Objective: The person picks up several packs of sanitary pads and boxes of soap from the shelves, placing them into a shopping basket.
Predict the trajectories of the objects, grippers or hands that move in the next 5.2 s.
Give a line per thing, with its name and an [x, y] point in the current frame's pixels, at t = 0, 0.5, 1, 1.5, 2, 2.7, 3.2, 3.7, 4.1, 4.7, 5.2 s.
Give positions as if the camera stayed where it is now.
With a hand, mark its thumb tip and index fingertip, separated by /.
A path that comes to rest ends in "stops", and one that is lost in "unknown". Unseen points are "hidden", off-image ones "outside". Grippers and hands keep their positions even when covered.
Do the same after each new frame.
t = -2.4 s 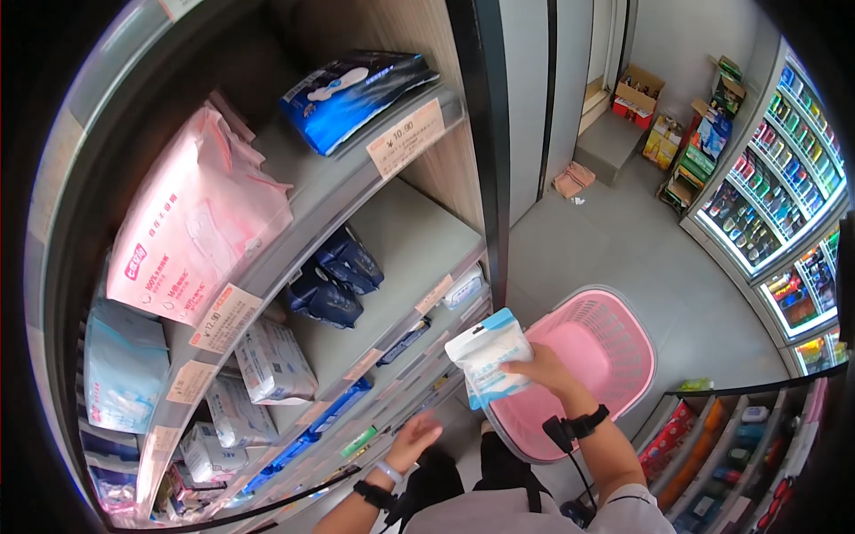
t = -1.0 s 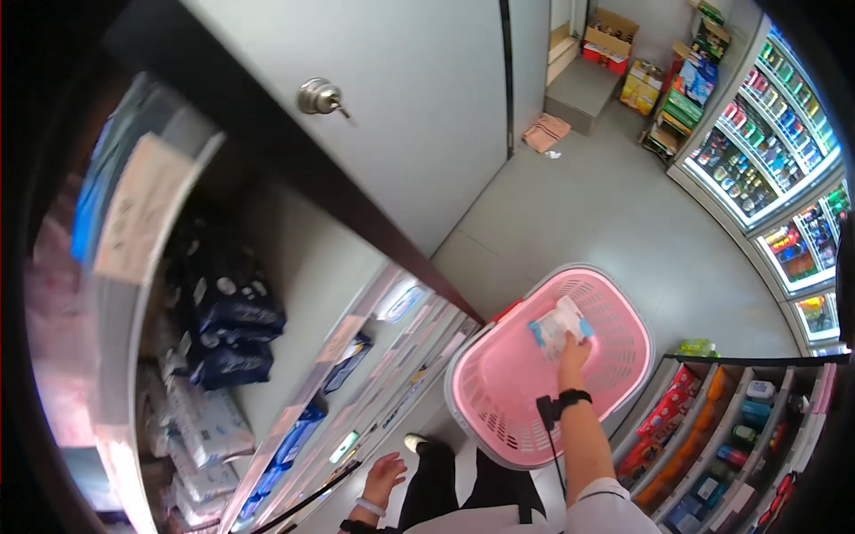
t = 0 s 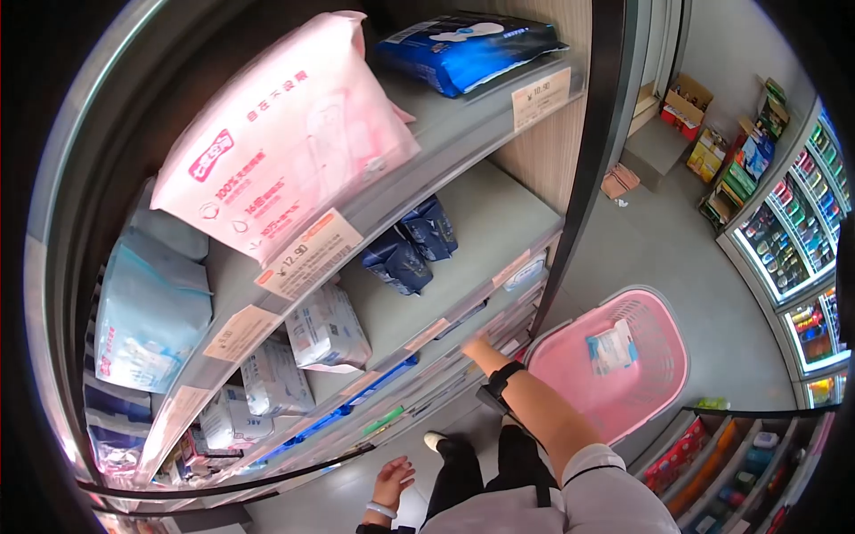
pink and white pad pack: hidden [483, 352] [607, 368] [630, 379] [621, 379] stops
white and yellow soap box: hidden hidden hidden hidden hidden hidden hidden [412, 408] [584, 369] [579, 359] [580, 359]
left hand: [404, 466]/[405, 459] [421, 459]/[421, 452] [430, 447]/[432, 439] [437, 440]/[438, 434] [444, 441]/[443, 435] [410, 457]/[410, 448] [369, 431]/[356, 416] [383, 448]/[384, 434] [408, 461]/[412, 454] [411, 467]/[413, 462] [385, 481]/[389, 475]
right hand: [449, 327]/[456, 314] [488, 357]/[492, 338] [610, 374]/[608, 371] [631, 391]/[642, 397] [615, 383]/[622, 393] [513, 378]/[516, 362] [393, 403]/[398, 383] [419, 410]/[426, 406] [585, 385]/[588, 384] [579, 371]/[593, 365] [507, 391]/[511, 379]

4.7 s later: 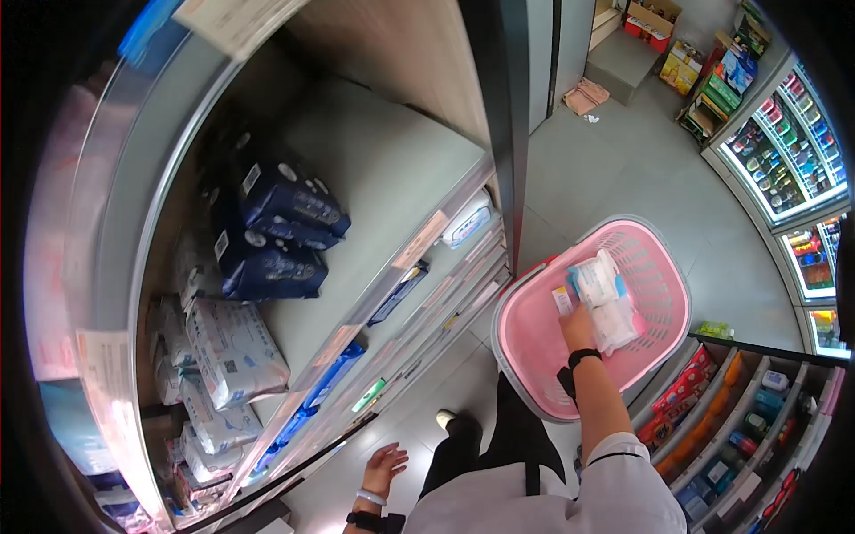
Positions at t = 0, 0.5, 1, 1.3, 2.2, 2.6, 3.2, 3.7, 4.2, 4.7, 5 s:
dark green soap box: hidden hidden hidden hidden [569, 357] [547, 332] [545, 318] [545, 318] hidden hidden hidden
left hand: [394, 453]/[397, 446] [374, 469]/[378, 460] [341, 499]/[344, 492] [338, 507]/[342, 501] [376, 465]/[380, 457] [377, 465]/[380, 457] [376, 462]/[378, 453] [338, 485]/[340, 477] [315, 514]/[318, 508] stops
right hand: [564, 317]/[579, 309] [476, 364]/[477, 350] [323, 432]/[320, 418] [312, 427]/[313, 416] [573, 375]/[587, 363] [554, 343]/[561, 336] [542, 327]/[558, 309] [370, 449]/[367, 431] [301, 451]/[293, 431] [296, 442]/[294, 421] [301, 433]/[298, 414]

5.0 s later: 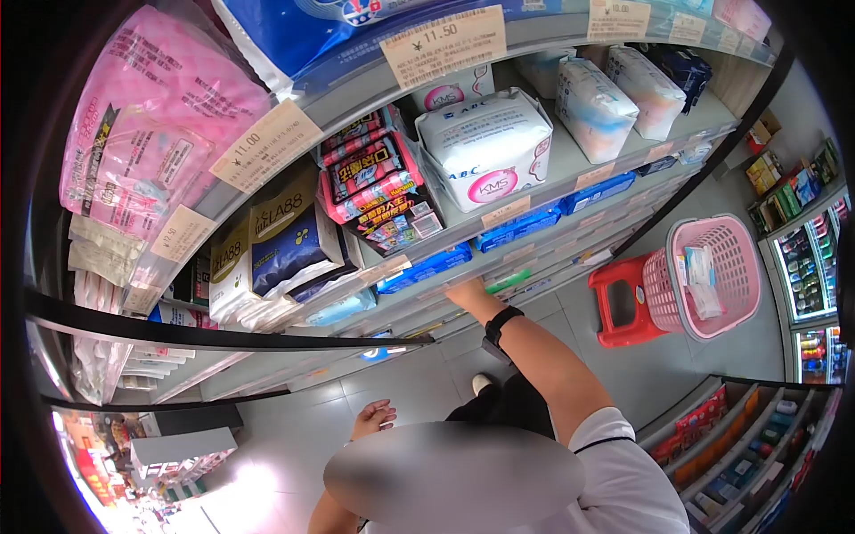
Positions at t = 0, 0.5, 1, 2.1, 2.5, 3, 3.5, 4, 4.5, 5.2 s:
yellow and green soap box: hidden hidden hidden [414, 374] [383, 421] [383, 424] [392, 421] [399, 419] [427, 404] [558, 347]
yellow and green soap box: hidden hidden hidden hidden hidden hidden hidden hidden [517, 324] [711, 298]
left hand: [385, 408]/[389, 403] [387, 405]/[390, 399] [398, 398]/[402, 392] [392, 370]/[401, 363] [359, 418]/[368, 411] [361, 420]/[370, 413] [371, 418]/[378, 411] [378, 414]/[386, 408] [407, 396]/[414, 389] [543, 334]/[543, 328]
right hand: [435, 283]/[441, 261] [448, 282]/[459, 272] [442, 288]/[455, 271] [454, 334]/[458, 311] [426, 275]/[430, 259] [422, 271]/[425, 254] [436, 277]/[440, 259] [438, 281]/[444, 259] [522, 344]/[550, 318] [713, 294]/[724, 289]

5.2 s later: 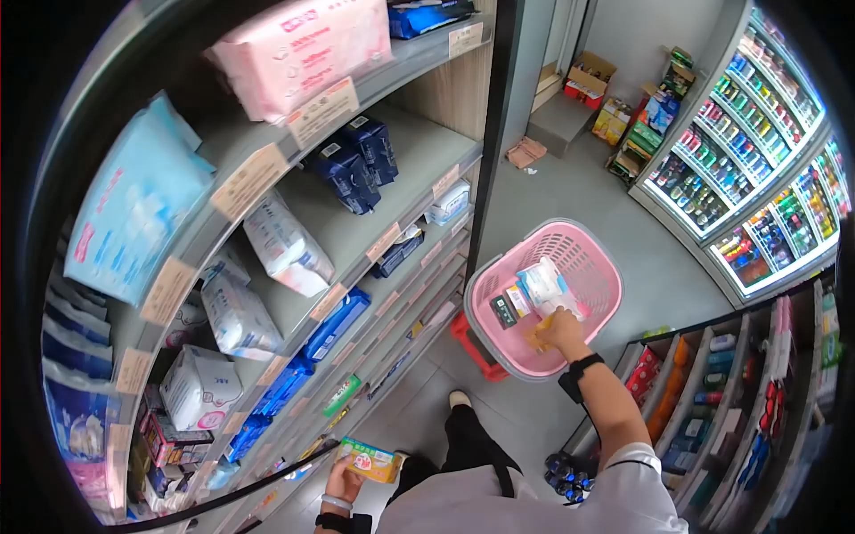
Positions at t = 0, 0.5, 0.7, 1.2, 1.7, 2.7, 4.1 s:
yellow and green soap box: [370, 461] [384, 449] [394, 429] [470, 338] [517, 324] hidden hidden
yellow and green soap box: [542, 332] [527, 327] [530, 326] [529, 308] hidden hidden hidden
left hand: [348, 458]/[353, 449] [363, 449]/[364, 440] [374, 426]/[372, 414] [453, 341]/[452, 325] [387, 402]/[385, 396] [338, 475]/[342, 470] outside
right hand: [540, 332]/[556, 316] [523, 324]/[533, 316] [522, 315]/[533, 306] [495, 355]/[491, 332] [518, 326]/[531, 305] [507, 334]/[511, 325] [254, 469]/[251, 453]

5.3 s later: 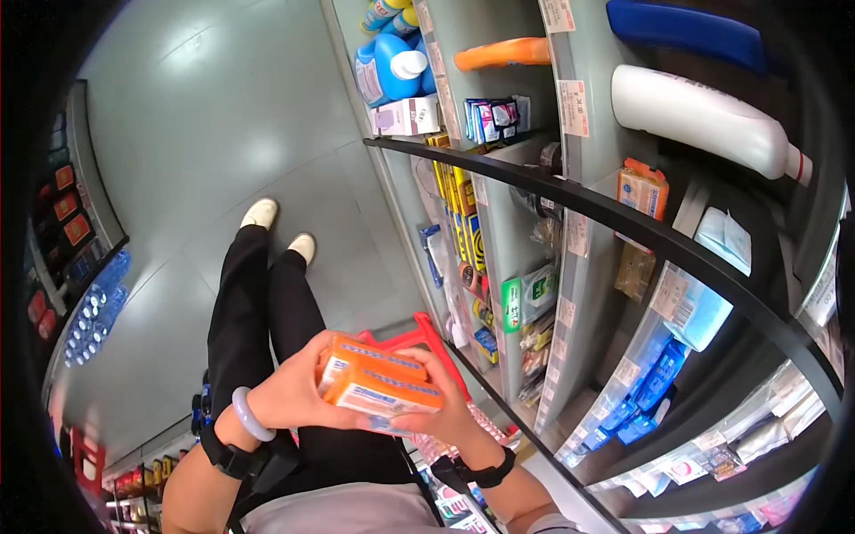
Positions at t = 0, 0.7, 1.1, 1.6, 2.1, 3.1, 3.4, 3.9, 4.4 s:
pair of orange soap bars: [381, 383] [361, 403] [387, 419] [384, 451] [326, 526] [496, 494] [506, 497] stops
yellow wrapped soap bar: hidden hidden hidden [610, 337] [595, 352] [516, 505] [470, 481] [457, 467] [454, 464]
left hand: [366, 428]/[362, 346] [350, 431]/[327, 361] [377, 448]/[353, 380] [375, 485]/[349, 408] outside/[280, 486] [502, 508]/[508, 476] [512, 510]/[516, 481] stops
right hand: [395, 420]/[398, 357] [615, 294]/[615, 293] [609, 296]/[615, 299] [602, 349]/[603, 350] [596, 357]/[599, 354] [507, 509]/[512, 509] [463, 489]/[476, 478] [454, 473]/[465, 463] [455, 469]/[462, 462]

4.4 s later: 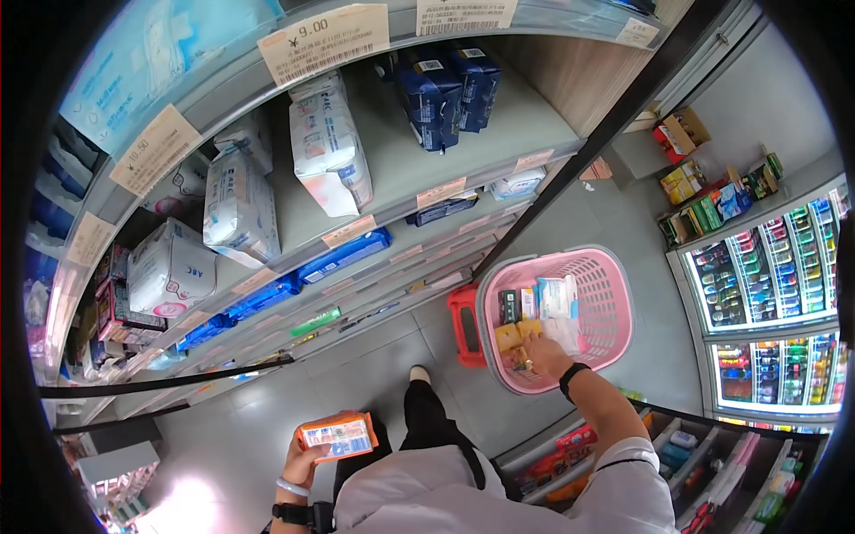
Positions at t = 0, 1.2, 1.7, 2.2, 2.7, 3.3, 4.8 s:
pair of orange soap bars: [338, 437] [352, 431] [341, 430] [303, 445] [265, 489] [255, 498] [346, 419]
single orange soap bar: [186, 326] [186, 326] [186, 326] [186, 326] [186, 326] [186, 326] [533, 342]
left hand: [328, 448]/[318, 426] [343, 440]/[335, 418] [332, 439]/[323, 418] [295, 453]/[293, 433] [260, 497]/[259, 485] [251, 506]/[254, 497] [334, 428]/[332, 408]
right hand: [533, 356]/[529, 343] [519, 363]/[538, 340] [525, 360]/[539, 331] [428, 348]/[430, 325] [220, 367]/[216, 349] [204, 319]/[207, 308] [538, 349]/[547, 331]

